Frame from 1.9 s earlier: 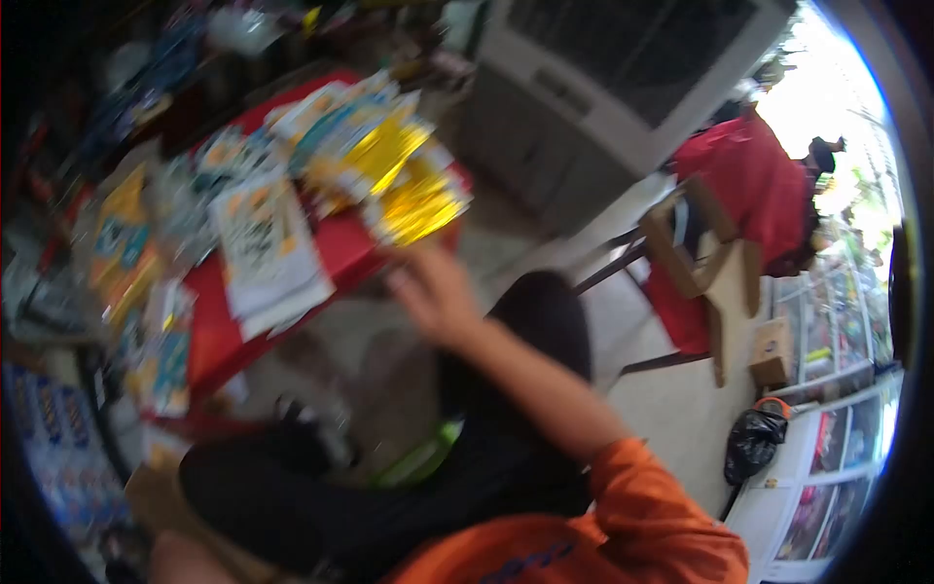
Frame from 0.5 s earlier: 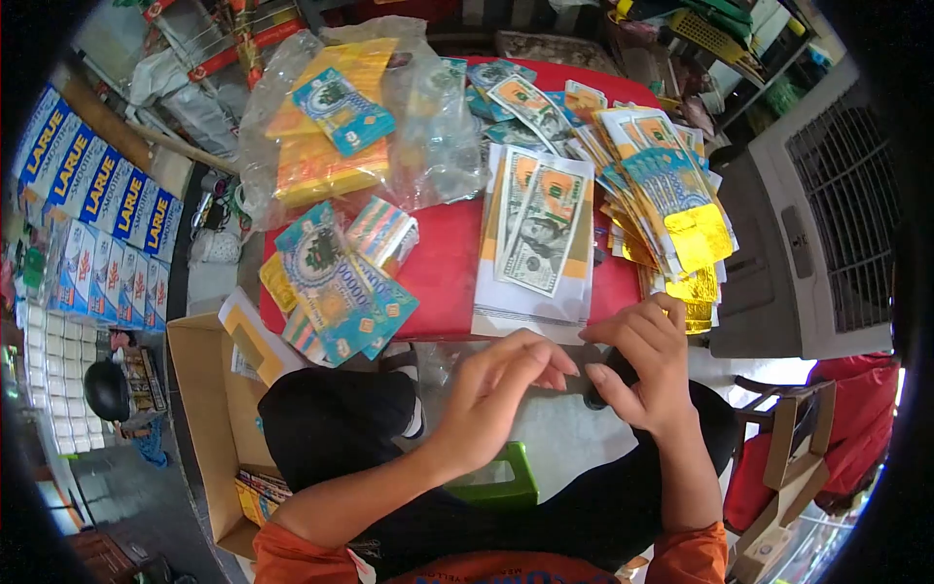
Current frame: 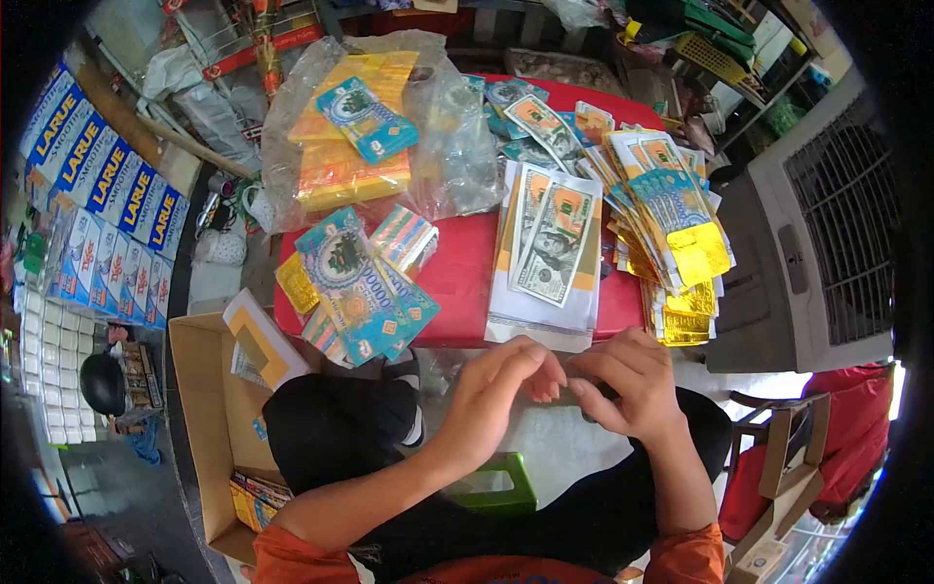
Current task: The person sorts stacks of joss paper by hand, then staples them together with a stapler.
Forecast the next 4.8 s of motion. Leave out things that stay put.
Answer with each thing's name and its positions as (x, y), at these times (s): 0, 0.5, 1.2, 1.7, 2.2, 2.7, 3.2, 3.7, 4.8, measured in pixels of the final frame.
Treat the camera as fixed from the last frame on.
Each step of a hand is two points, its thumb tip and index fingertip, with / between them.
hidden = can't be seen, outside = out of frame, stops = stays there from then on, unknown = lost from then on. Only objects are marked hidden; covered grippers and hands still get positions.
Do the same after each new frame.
left hand: (533, 349)/(555, 378) (568, 365)/(573, 363) (626, 430)/(632, 412) (622, 436)/(627, 427) (610, 423)/(613, 417) (595, 437)/(610, 426) (433, 544)/(441, 539) (327, 459)/(322, 450) (291, 342)/(251, 297)
right hand: (573, 384)/(582, 367) (581, 389)/(594, 376) (661, 402)/(664, 395) (656, 396)/(657, 396) (646, 382)/(650, 385) (640, 384)/(638, 376) (579, 469)/(558, 426) (290, 520)/(286, 494) (400, 512)/(408, 467)

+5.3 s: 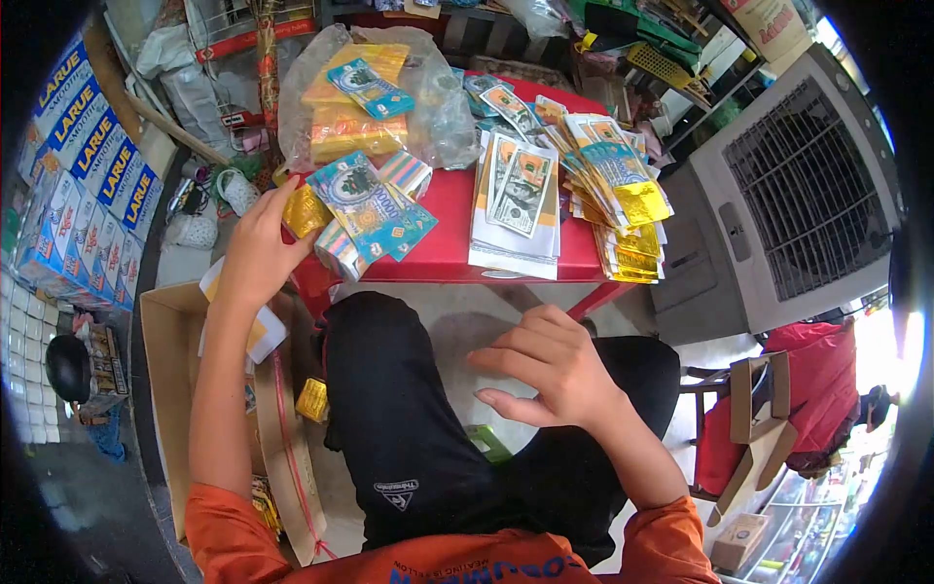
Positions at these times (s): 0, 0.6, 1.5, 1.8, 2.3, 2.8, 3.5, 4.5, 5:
gold foil card pack in clear plastic: (305, 210) (261, 235) (630, 249) (643, 262) (621, 265) (636, 276) (621, 278) (632, 274) (629, 272)
left hand: (310, 233)/(294, 178) (268, 267)/(233, 218) (597, 292)/(602, 242) (614, 295)/(628, 252) (595, 293)/(612, 254) (608, 263)/(604, 254) (613, 263)/(601, 262) (621, 254)/(614, 261) (608, 252)/(604, 256)
right hand: (489, 391)/(487, 361) (475, 382)/(477, 351) (684, 243)/(672, 227) (685, 266)/(676, 256) (655, 270)/(647, 267) (674, 287)/(662, 284) (643, 289)/(640, 291) (651, 290)/(652, 296) (652, 294)/(654, 292)

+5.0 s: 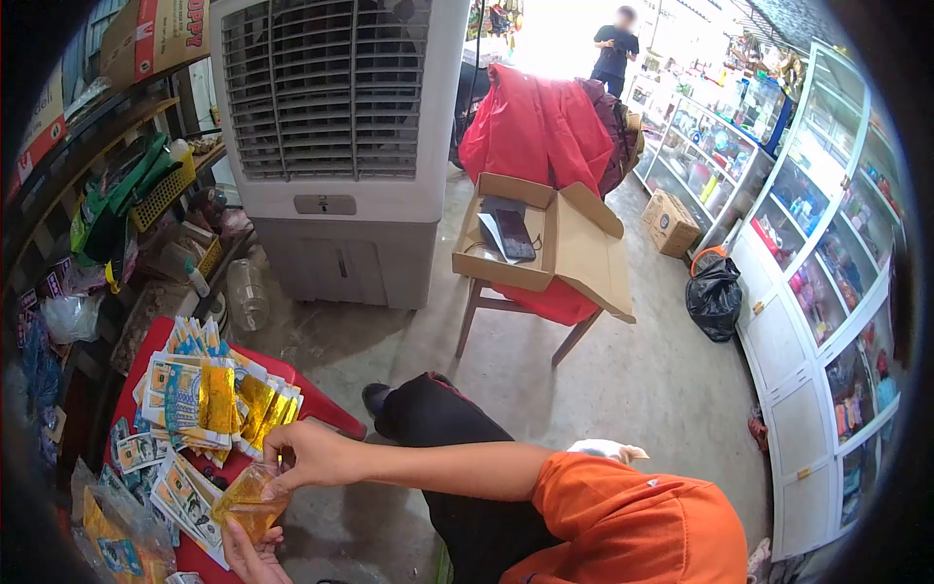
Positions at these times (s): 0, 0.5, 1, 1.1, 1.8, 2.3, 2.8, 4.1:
gold foil card pack in clear plastic: (251, 502) (253, 502) (253, 501) (253, 501) (253, 492) outside outside outside
loose gold foil cards with plain backs: hidden hidden hidden hidden (256, 474) (254, 419) (231, 485) (210, 523)
right hand: (272, 494)/(279, 470) (273, 494)/(285, 478) (271, 486)/(284, 478) (273, 484)/(283, 477) (261, 460)/(272, 459) (263, 405)/(256, 405) (228, 468)/(227, 469) (263, 549)/(231, 522)

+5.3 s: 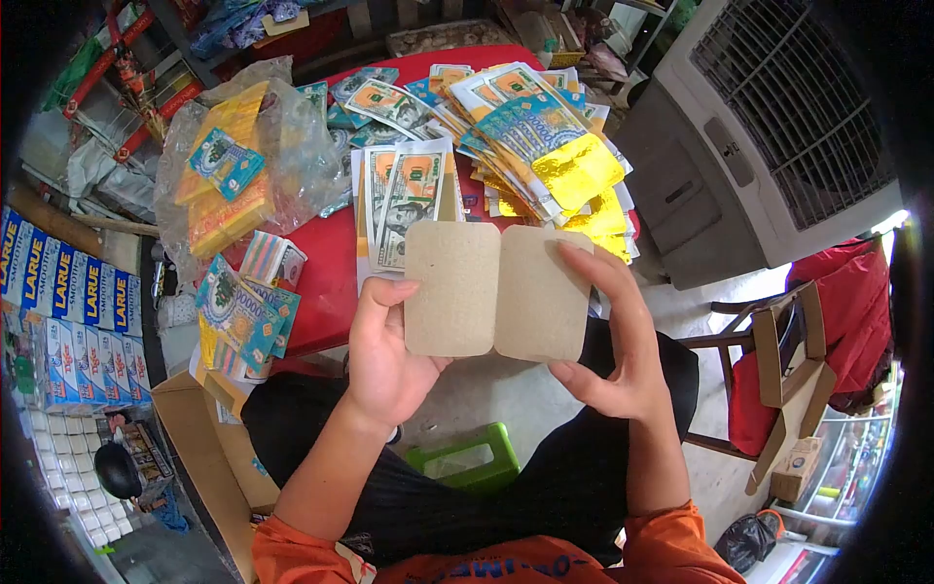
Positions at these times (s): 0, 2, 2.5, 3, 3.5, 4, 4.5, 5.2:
loose gold foil cards with plain backs: (496, 291) (573, 251) (530, 236) (409, 290) (441, 254) (312, 261) stops
bunch of teal joss banknotes: (242, 312) (242, 312) (242, 312) (242, 312) (242, 312) (242, 312) (236, 303) (322, 358)
left hand: (395, 275)/(459, 248) outside (452, 378)/(444, 313) (369, 368)/(386, 285) (374, 427)/(346, 342) (327, 446)/(357, 433) (296, 435)/(308, 432) (300, 345)/(352, 318)
right hand: (559, 369)/(573, 255) (647, 293)/(626, 310) (612, 283)/(596, 303) (490, 345)/(499, 335) (453, 314)/(477, 275) (333, 306)/(354, 242) (291, 330)/(239, 310) (392, 453)/(349, 423)

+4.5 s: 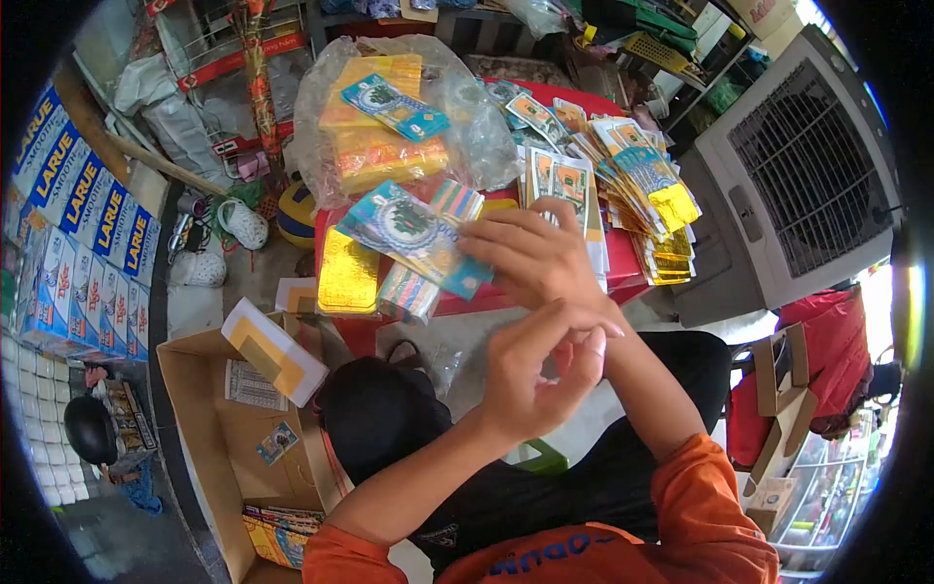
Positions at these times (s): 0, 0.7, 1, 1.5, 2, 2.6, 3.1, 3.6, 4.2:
bunch of teal joss banknotes: (416, 238) (527, 300) (568, 293) (634, 194) (614, 179) (605, 184) (614, 177) (611, 169) (595, 196)
left hand: (596, 334)/(603, 331) (548, 276)/(569, 267) (604, 280)/(619, 270) (617, 210)/(615, 202) (607, 185)/(589, 155) (611, 192)/(592, 155) (607, 183)/(596, 168) (621, 184)/(612, 178) (617, 165)/(624, 171)
right hand: (501, 270)/(471, 236) (593, 382)/(589, 344) (653, 320)/(662, 265) (674, 211)/(670, 191) (654, 190)/(654, 177) (632, 189)/(633, 168) (640, 191)/(634, 189) (646, 182)/(643, 183) (627, 207)/(614, 210)

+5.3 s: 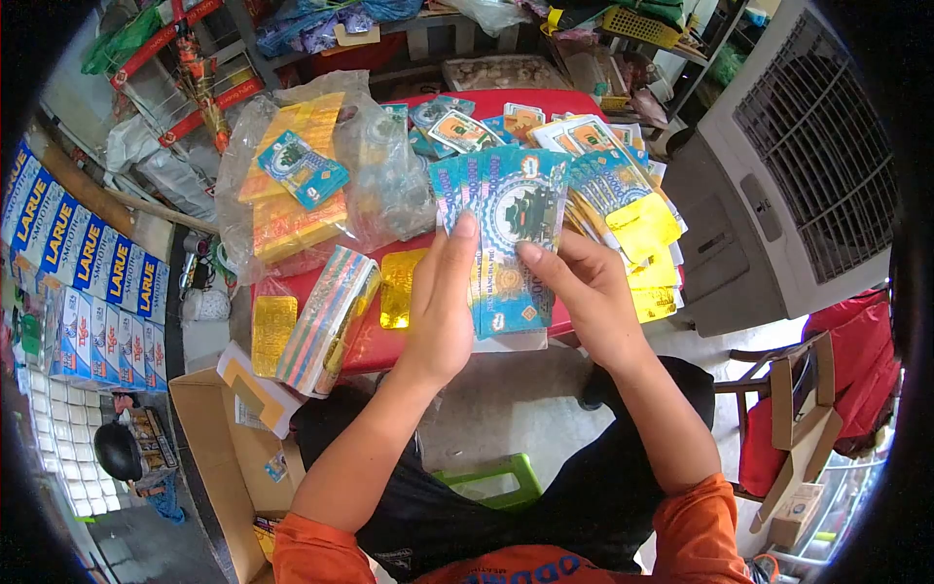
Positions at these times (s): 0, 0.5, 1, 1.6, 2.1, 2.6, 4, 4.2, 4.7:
bunch of teal joss banknotes: (506, 238) (504, 239) (500, 235) (510, 226) (532, 327) (617, 241) (503, 243) (521, 249) (556, 263)
left hand: (460, 219)/(498, 207) (451, 217)/(494, 210) (456, 217)/(496, 206) (511, 245)/(504, 230) (516, 309)/(525, 272) (552, 272)/(476, 181) (477, 229)/(508, 218) (491, 232)/(516, 221) (520, 239)/(547, 236)
right hand: (530, 251)/(508, 248) (528, 251)/(510, 252) (529, 252)/(510, 250) (542, 246)/(529, 254) (594, 332)/(603, 294) (644, 297)/(644, 277) (536, 289)/(529, 296) (558, 260)/(558, 247) (577, 248)/(571, 247)

